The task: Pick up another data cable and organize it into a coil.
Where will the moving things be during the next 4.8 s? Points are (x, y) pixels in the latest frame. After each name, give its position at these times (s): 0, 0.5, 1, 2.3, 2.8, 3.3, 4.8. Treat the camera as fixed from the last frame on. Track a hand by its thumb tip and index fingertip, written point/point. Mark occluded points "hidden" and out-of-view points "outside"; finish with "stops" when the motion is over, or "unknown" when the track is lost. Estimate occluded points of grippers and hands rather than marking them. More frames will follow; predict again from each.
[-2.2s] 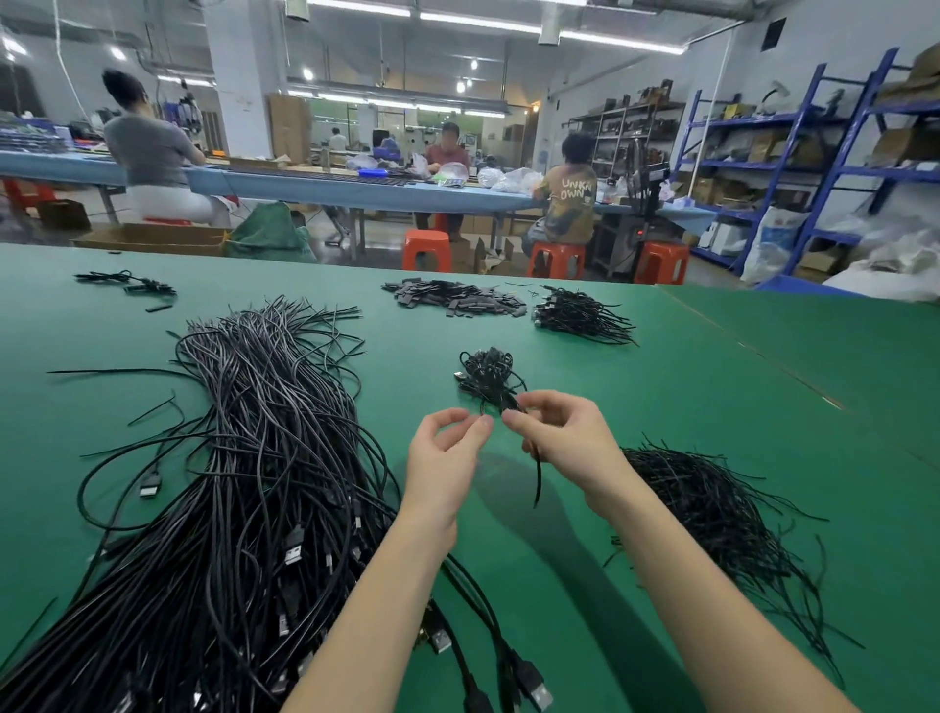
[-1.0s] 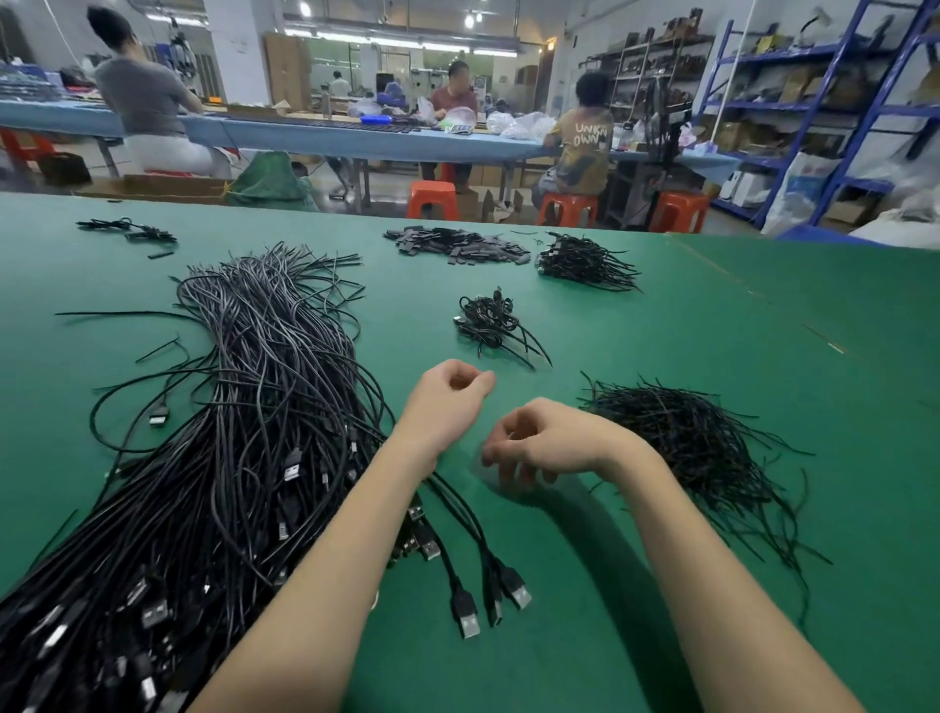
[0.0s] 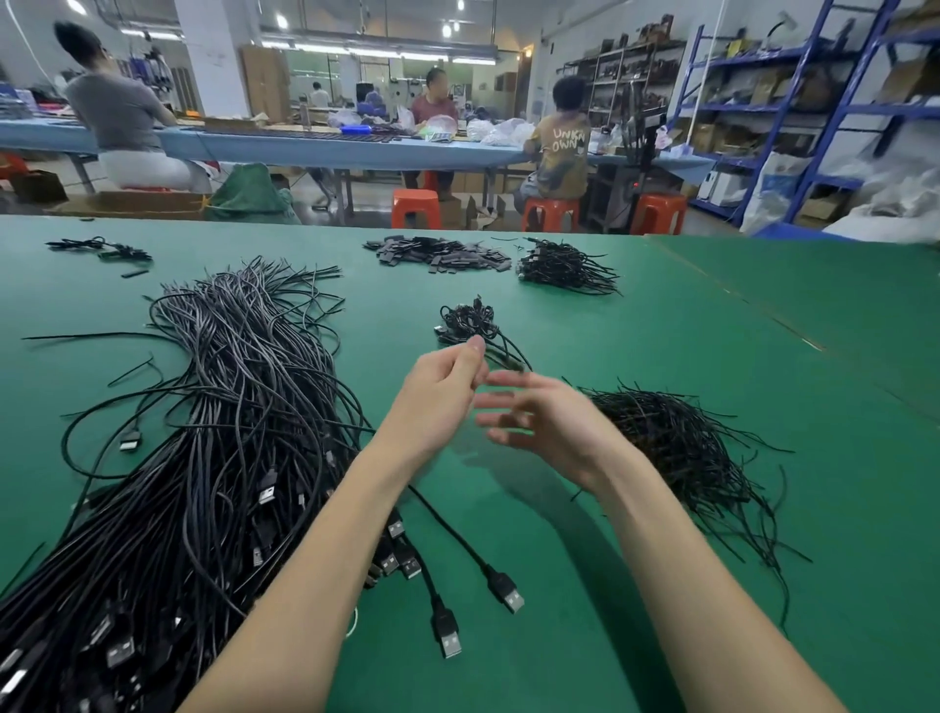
black USB data cable: (473, 385) (495, 316) (488, 375) (540, 354) (477, 399) (465, 373) (459, 360)
left hand: (481, 332)/(470, 383) (492, 307)/(501, 345) (432, 290)/(454, 305) (527, 355)/(584, 389) (458, 321)/(521, 337) (431, 314)/(489, 321) (445, 302)/(465, 337)
right hand: (504, 404)/(483, 384) (437, 451)/(417, 439) (501, 377)/(537, 442) (574, 302)/(554, 299) (545, 432)/(543, 424) (491, 412)/(485, 410) (492, 384)/(497, 373)

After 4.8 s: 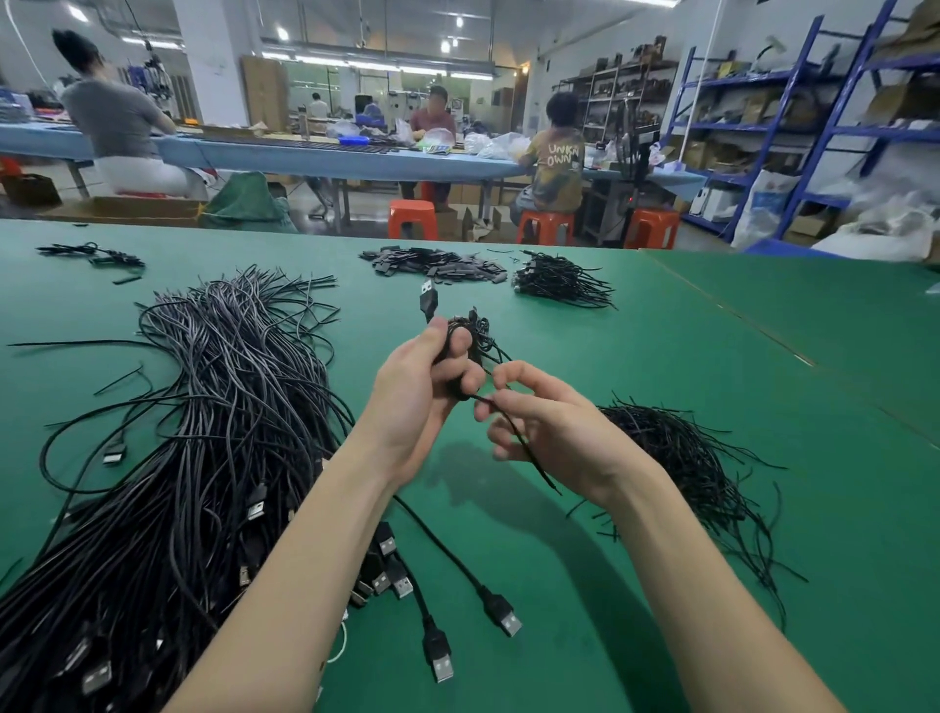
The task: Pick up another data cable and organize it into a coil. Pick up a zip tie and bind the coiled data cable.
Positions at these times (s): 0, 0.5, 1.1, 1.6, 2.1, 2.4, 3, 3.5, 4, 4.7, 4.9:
black USB data cable: (455, 375) (444, 374) (504, 391) (499, 374) (496, 393) (500, 383) (491, 391) (473, 389) (492, 402) (500, 381) (484, 382)
short black tie: hidden hidden hidden hidden hidden hidden hidden (568, 475) (489, 385) (501, 375) (504, 380)
left hand: (441, 316)/(462, 352) (425, 312)/(455, 345) (494, 343)/(493, 385) (489, 348)/(499, 387) (489, 380)/(496, 388) (489, 397)/(516, 388) (478, 389)/(480, 391) (462, 380)/(467, 382) (484, 386)/(489, 390) (485, 377)/(484, 396) (470, 373)/(469, 384)
right hand: (488, 399)/(493, 388) (468, 437)/(466, 442) (518, 374)/(498, 373) (508, 369)/(495, 375) (503, 376)/(484, 379) (482, 364)/(487, 360) (549, 406)/(547, 413) (562, 483)/(563, 479) (488, 384)/(493, 387) (512, 388)/(504, 369) (513, 389)/(512, 381)

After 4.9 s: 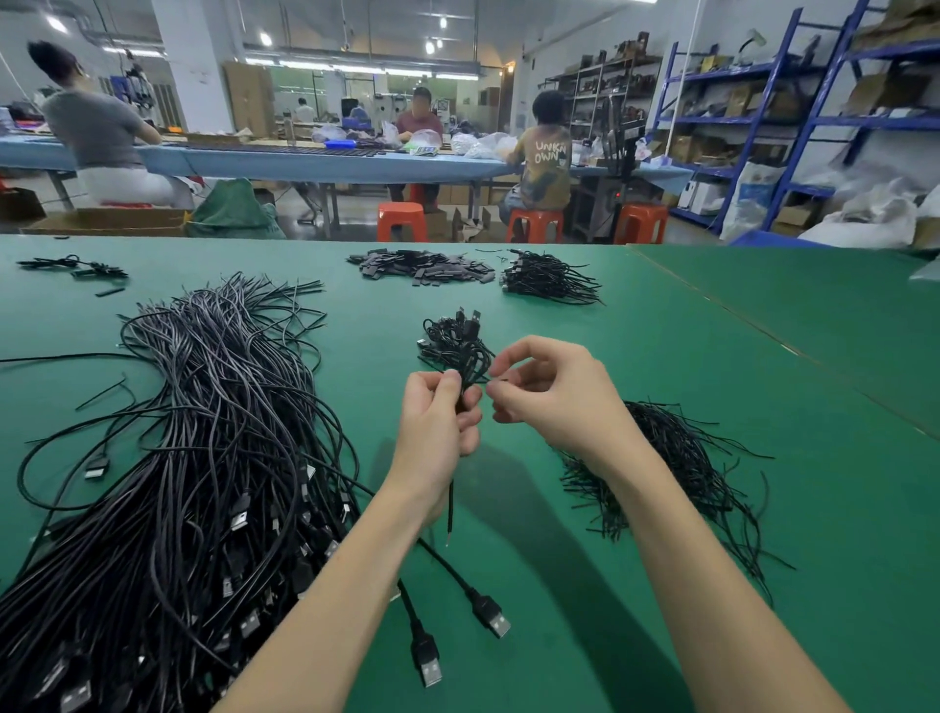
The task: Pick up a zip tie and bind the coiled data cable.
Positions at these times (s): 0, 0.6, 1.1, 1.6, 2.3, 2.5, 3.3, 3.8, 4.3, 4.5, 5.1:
black USB data cable: (467, 382) (504, 393) (508, 387) (495, 388) (464, 404) (467, 403) (476, 386) (459, 377) stops
short black tie: (486, 379) (510, 389) (493, 377) (483, 376) (475, 379) (479, 381) (486, 387) (473, 377) stops
left hand: (453, 374)/(452, 385) (499, 386)/(491, 398) (504, 400)/(490, 406) (490, 391)/(480, 386) (481, 390)/(482, 390) (480, 398)/(482, 390) (476, 388)/(470, 353) (461, 376)/(459, 352) (468, 386)/(466, 359) stops
right hand: (496, 388)/(494, 380) (510, 397)/(511, 364) (489, 369)/(485, 340) (488, 374)/(500, 346) (479, 370)/(485, 374) (486, 376)/(486, 380) (483, 390)/(473, 387) (478, 384)/(475, 369) (472, 395)/(472, 394) (485, 402)/(480, 382) (475, 386)/(486, 373)

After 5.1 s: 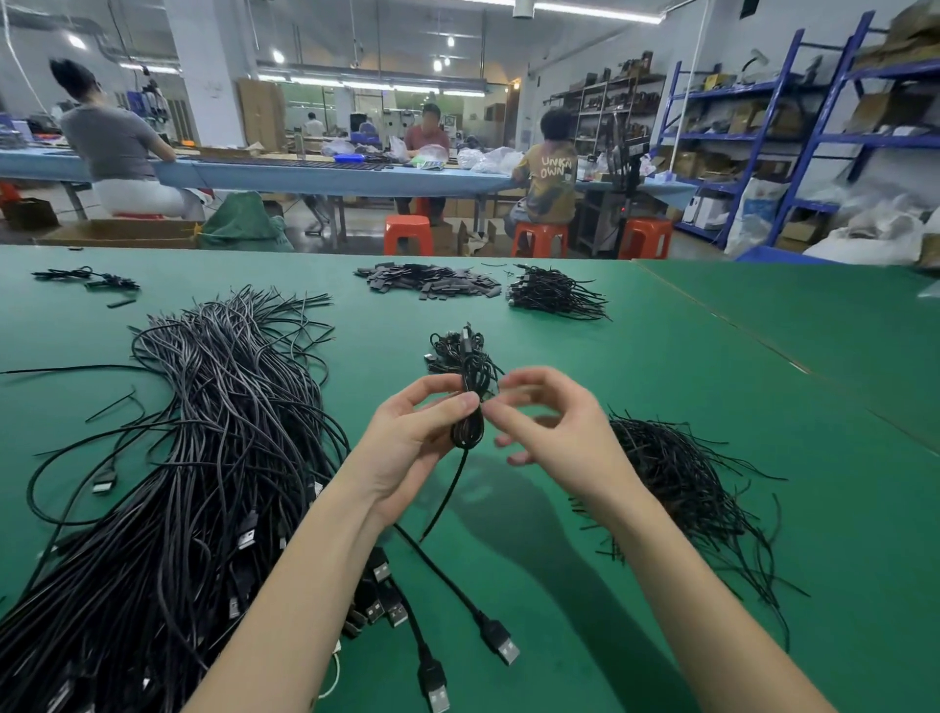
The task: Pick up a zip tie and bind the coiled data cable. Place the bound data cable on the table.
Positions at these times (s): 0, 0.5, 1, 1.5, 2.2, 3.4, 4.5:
black USB data cable: (472, 401) (475, 403) (470, 401) (478, 398) (477, 395) (462, 386) (468, 365)
short black tie: (483, 401) (488, 401) (485, 409) (489, 399) (487, 401) (463, 389) hidden
left hand: (476, 405)/(469, 382) (476, 406)/(474, 383) (473, 406)/(471, 383) (482, 401)/(481, 371) (477, 406)/(473, 372) (463, 394)/(453, 370) (422, 409)/(426, 409)
right hand: (485, 405)/(496, 392) (491, 408)/(496, 411) (489, 427)/(487, 409) (487, 400)/(489, 399) (490, 403)/(490, 416) (465, 419)/(475, 405) (460, 392)/(456, 392)

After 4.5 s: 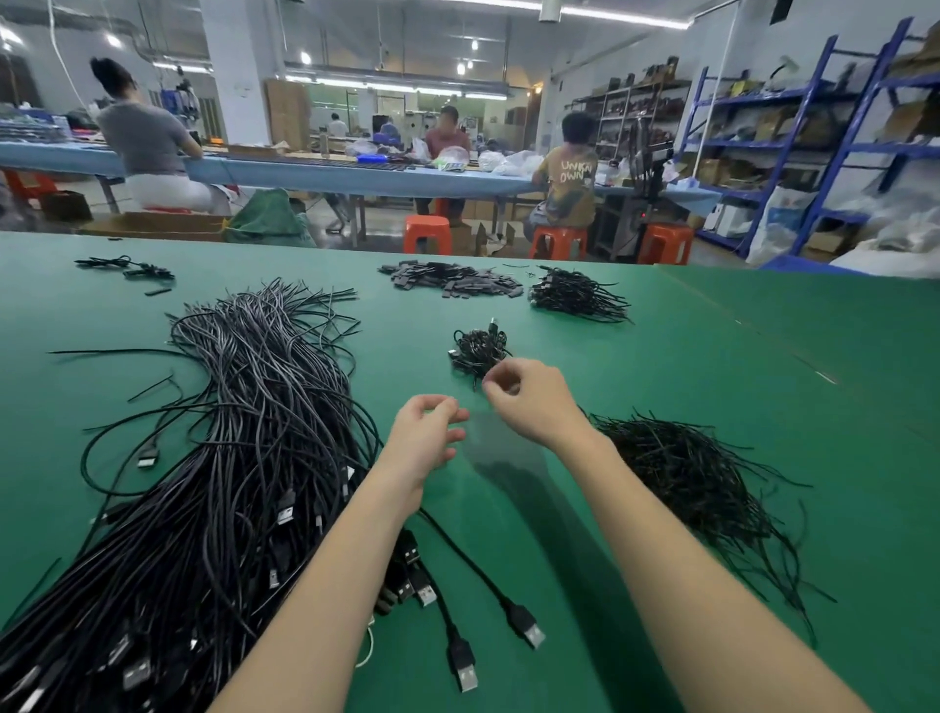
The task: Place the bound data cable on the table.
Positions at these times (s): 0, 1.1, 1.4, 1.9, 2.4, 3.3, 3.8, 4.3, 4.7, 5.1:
black USB data cable: (467, 560) (548, 429) (545, 443) (488, 431) (511, 427) (551, 392) (484, 426) (473, 400) (467, 403) (507, 420)
left hand: (452, 400)/(455, 401) (541, 402)/(558, 432) (510, 367)/(554, 398) (444, 349)/(480, 357) (422, 329)/(436, 339) (523, 385)/(572, 417) (478, 356)/(534, 371) (448, 349)/(498, 356) (464, 351)/(518, 359) (503, 383)/(536, 414)
right hand: (488, 386)/(484, 386) (552, 361)/(565, 354) (532, 400)/(523, 378) (487, 436)/(493, 444) (535, 443)/(499, 445) (596, 340)/(577, 356) (514, 452)/(536, 477) (493, 440)/(491, 437) (541, 480)/(515, 480) (533, 395)/(519, 393)

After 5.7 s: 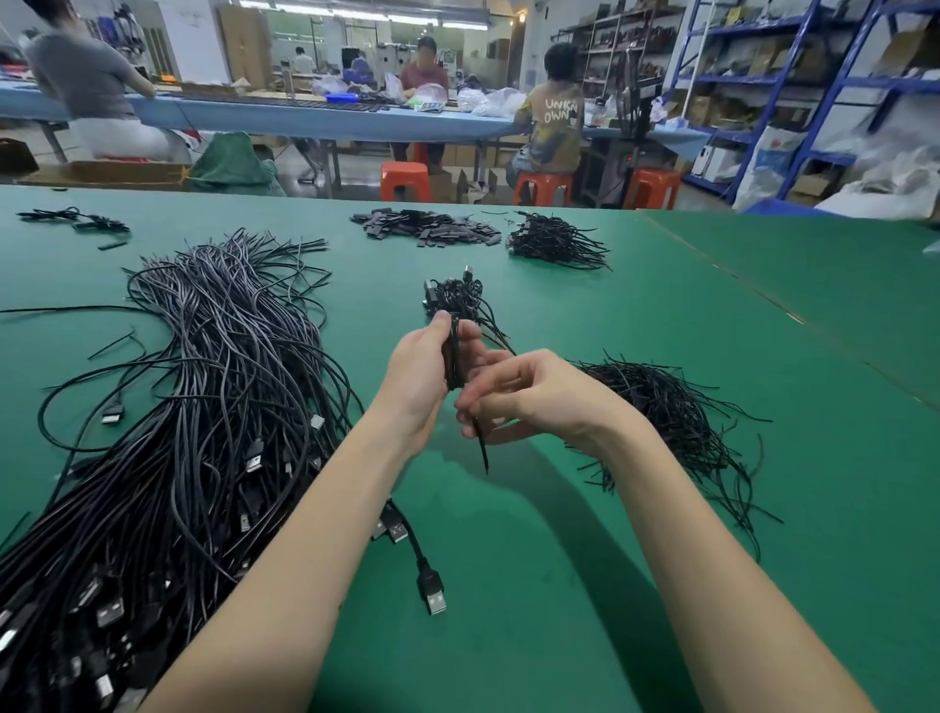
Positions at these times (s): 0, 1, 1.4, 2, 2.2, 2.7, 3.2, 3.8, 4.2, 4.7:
black USB data cable: (454, 360) (483, 340) (487, 340) (490, 335) (467, 334) (473, 343) (477, 346) (484, 356) (491, 354) (486, 347)
short black tie: hidden hidden hidden hidden hidden (573, 448) (548, 345) (487, 326) (481, 338) (487, 349)
left hand: (441, 311)/(479, 334) (481, 342)/(497, 345) (476, 348)/(488, 351) (475, 333)/(478, 344) (455, 339)/(455, 343) (465, 348)/(462, 351) (465, 349)/(466, 354) (478, 340)/(480, 349) (489, 341)/(489, 347) (474, 337)/(474, 349)
right hand: (475, 414)/(461, 410) (504, 345)/(497, 330) (484, 326)/(489, 320) (506, 311)/(511, 329) (562, 433)/(567, 433) (572, 451)/(580, 430) (543, 350)/(544, 349) (500, 335)/(499, 323) (494, 346)/(489, 335) (500, 359)/(497, 352)

